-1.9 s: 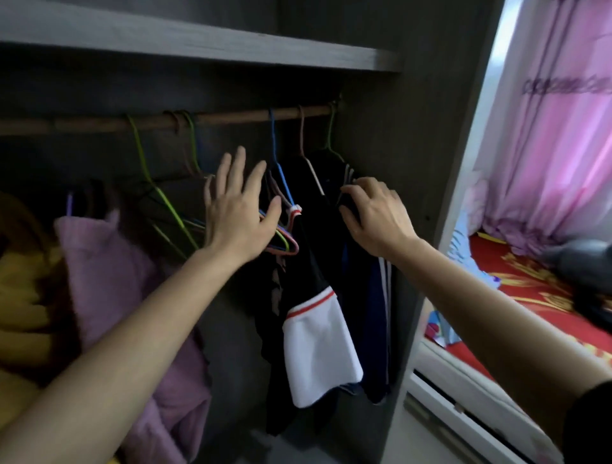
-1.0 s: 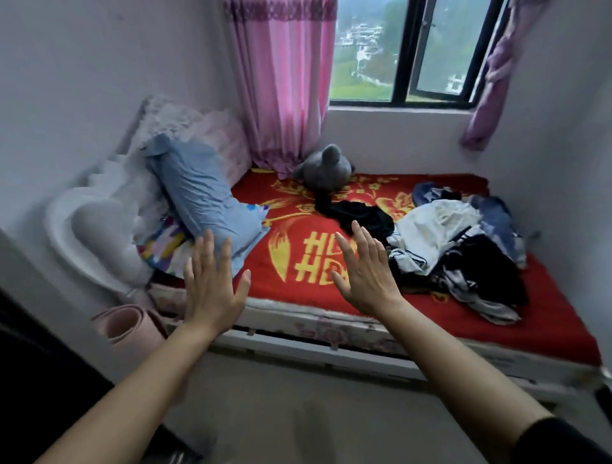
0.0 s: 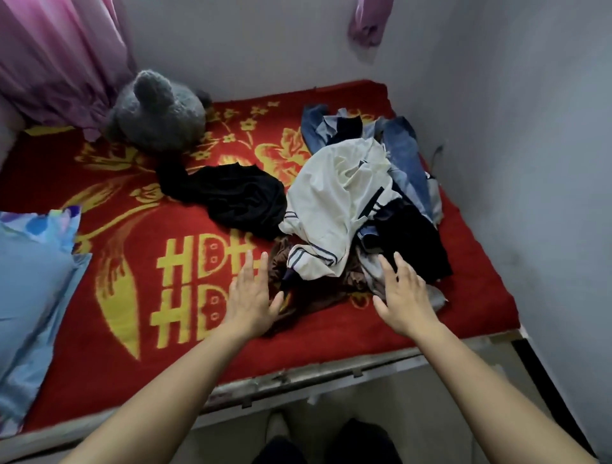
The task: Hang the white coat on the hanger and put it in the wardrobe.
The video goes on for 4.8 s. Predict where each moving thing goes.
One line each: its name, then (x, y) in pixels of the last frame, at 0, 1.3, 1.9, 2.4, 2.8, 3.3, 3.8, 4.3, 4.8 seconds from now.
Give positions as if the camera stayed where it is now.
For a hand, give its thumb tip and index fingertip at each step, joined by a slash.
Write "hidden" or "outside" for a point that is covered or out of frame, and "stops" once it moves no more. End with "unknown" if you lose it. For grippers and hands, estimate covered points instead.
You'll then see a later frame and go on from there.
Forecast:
white coat with navy collar: (337, 201) (337, 211) (339, 196) (340, 231) (321, 224) (281, 244) (282, 249) (279, 243) (299, 261)
left hand: (283, 293)/(261, 253) (266, 284)/(269, 288) (278, 227)/(275, 247) (303, 260)/(305, 260) (308, 253)/(286, 235) (237, 279)/(234, 289) (247, 274)/(239, 263) (326, 273)/(336, 249) (300, 207)/(304, 200)
right hand: (374, 296)/(384, 255) (333, 240)/(334, 243) (329, 250)/(332, 248) (363, 249)/(359, 261) (355, 182)/(353, 181) (325, 239)/(323, 239) (291, 278)/(303, 281) (297, 304)/(301, 301) (314, 275)/(322, 297)

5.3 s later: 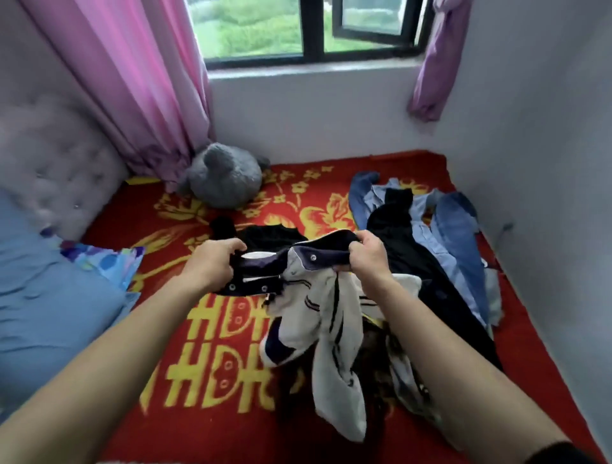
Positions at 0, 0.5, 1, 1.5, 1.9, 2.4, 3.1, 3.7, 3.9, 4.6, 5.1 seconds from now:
white coat with navy collar: (316, 311) (222, 443) hidden hidden hidden hidden hidden hidden hidden hidden hidden
left hand: (226, 265)/(244, 249) (58, 399)/(47, 403) unknown
right hand: (353, 252)/(341, 244) (200, 258)/(178, 253) unknown

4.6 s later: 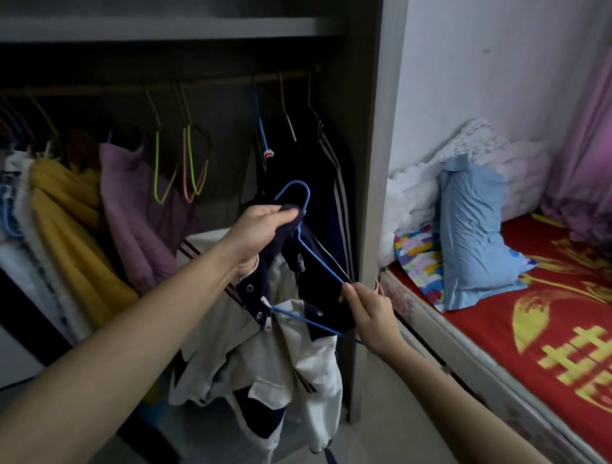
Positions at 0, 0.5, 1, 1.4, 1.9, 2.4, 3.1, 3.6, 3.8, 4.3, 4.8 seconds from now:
white coat with navy collar: (268, 344) (228, 320) (212, 325) (221, 332) (234, 333) (260, 336) (297, 351) (289, 348) (287, 341) (291, 339) (310, 355)
blue hanger: (306, 263) (272, 214) (253, 215) (251, 204) (252, 210) (234, 240) (282, 249) (302, 247) (317, 252) (303, 235) (295, 243)
left hand: (297, 214)/(304, 222) (238, 152)/(227, 176) (231, 149)/(218, 179) (210, 141)/(214, 180) (247, 160)/(226, 192) (212, 217)/(204, 227) (282, 223)/(277, 246) (285, 217)/(265, 241) (271, 217)/(252, 238) (243, 220)/(229, 224) (293, 239)/(290, 263)
right hand: (347, 284)/(343, 303) (346, 227)/(341, 247) (317, 241)/(323, 240) (291, 270)/(321, 268) (311, 285)/(308, 291) (362, 257)/(356, 265) (328, 256)/(325, 261) (333, 243)/(334, 235) (346, 249)/(347, 242) (338, 234)/(349, 229) (329, 240)/(334, 234)

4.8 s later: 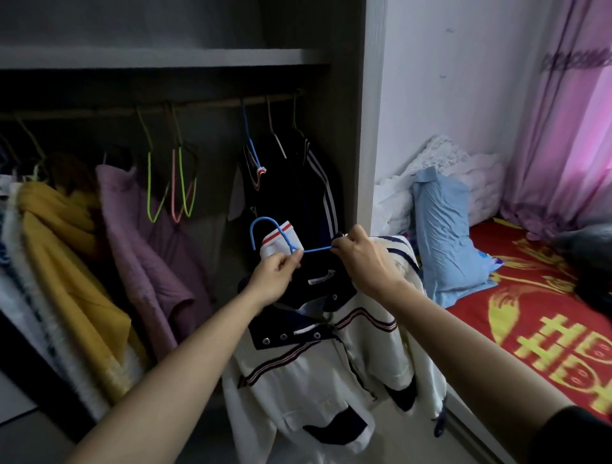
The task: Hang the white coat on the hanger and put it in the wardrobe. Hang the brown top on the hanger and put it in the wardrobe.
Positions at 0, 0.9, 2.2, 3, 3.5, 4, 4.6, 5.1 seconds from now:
white coat with navy collar: (325, 359) (287, 354) (245, 329) (240, 209) (247, 215) (223, 229) (223, 229) hidden
blue hanger: (301, 254) (290, 255) (235, 226) (222, 119) (220, 136) (220, 136) hidden hidden
pink hanger: (175, 187) (175, 187) (175, 187) (175, 196) (190, 194) (160, 174) hidden hidden
green hanger: (154, 188) (154, 188) (154, 188) (152, 210) (160, 203) (137, 177) hidden hidden
green hanger: (185, 184) (185, 184) (185, 184) (185, 190) (199, 188) (171, 170) hidden hidden
left hand: (300, 250)/(297, 273) (287, 233)/(276, 263) (192, 205)/(191, 194) (187, 139)/(176, 96) (191, 142)/(179, 104) (235, 215)/(231, 192) (445, 283)/(441, 246) outside/(604, 284)
right hand: (334, 248)/(337, 243) (316, 225)/(317, 244) (256, 235)/(268, 246) (224, 139)/(230, 137) (239, 162)/(246, 157) (292, 239)/(302, 227) (531, 332)/(568, 303) outside

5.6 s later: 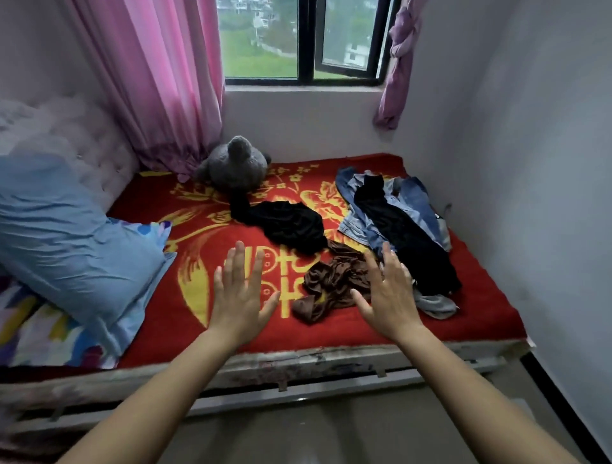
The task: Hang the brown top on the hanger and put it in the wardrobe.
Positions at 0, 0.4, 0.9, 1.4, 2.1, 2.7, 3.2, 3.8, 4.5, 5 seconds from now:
brown top: (333, 282) (333, 282) (333, 282) (333, 282) (325, 286) (338, 267) (320, 287) (312, 283) (320, 269) (293, 223)
left hand: (277, 293)/(256, 251) (313, 265)/(301, 235) (339, 255)/(325, 236) (330, 308)/(332, 285) (286, 286)/(278, 285) (284, 275)/(281, 282) (282, 281)/(275, 278) (338, 286)/(334, 284) (318, 252)/(316, 251) (292, 179)/(294, 173)
right hand: (353, 292)/(370, 251) (385, 274)/(401, 242) (386, 255)/(395, 235) (368, 299)/(374, 281) (347, 308)/(348, 312) (382, 244)/(380, 244) (354, 295)/(357, 301) (349, 312)/(343, 309) (351, 266)/(352, 271) (298, 195)/(295, 194)

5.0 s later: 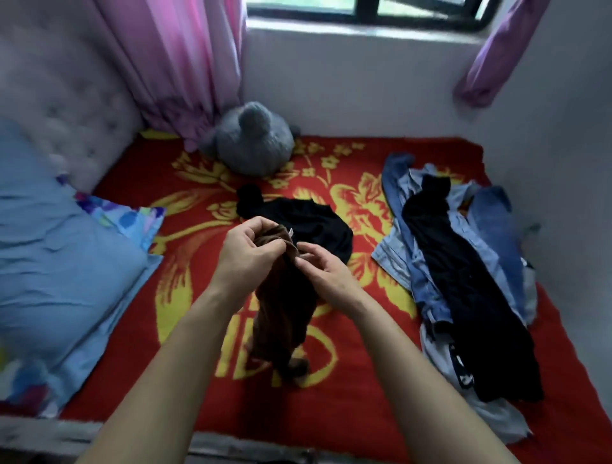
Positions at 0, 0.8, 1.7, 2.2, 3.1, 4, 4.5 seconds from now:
brown top: (282, 301) outside hidden hidden hidden hidden hidden
right hand: (294, 261)/(293, 248) outside unknown

